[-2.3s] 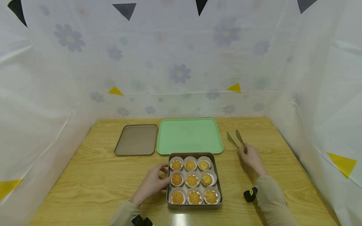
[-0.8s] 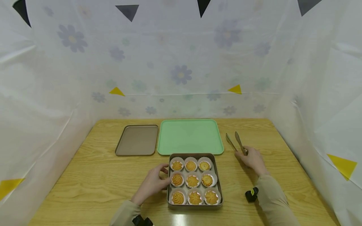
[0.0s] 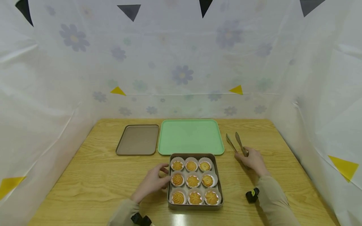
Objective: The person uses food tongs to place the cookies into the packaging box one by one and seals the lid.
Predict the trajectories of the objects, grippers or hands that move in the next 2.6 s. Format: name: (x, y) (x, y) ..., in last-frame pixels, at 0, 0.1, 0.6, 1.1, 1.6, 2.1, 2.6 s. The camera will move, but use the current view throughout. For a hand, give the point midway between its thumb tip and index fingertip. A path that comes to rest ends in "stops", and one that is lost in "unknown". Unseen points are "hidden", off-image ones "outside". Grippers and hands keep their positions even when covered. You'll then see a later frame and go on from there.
square metal box lid: (138, 139) (138, 139) (138, 139) (138, 139) (138, 140) (137, 133) (150, 123)
left hand: (171, 171) (167, 166) (126, 136) (119, 142) (119, 145) (119, 143) (131, 131)
right hand: (241, 151) (242, 151) (244, 149) (243, 148) (241, 149) (241, 148) (233, 144)

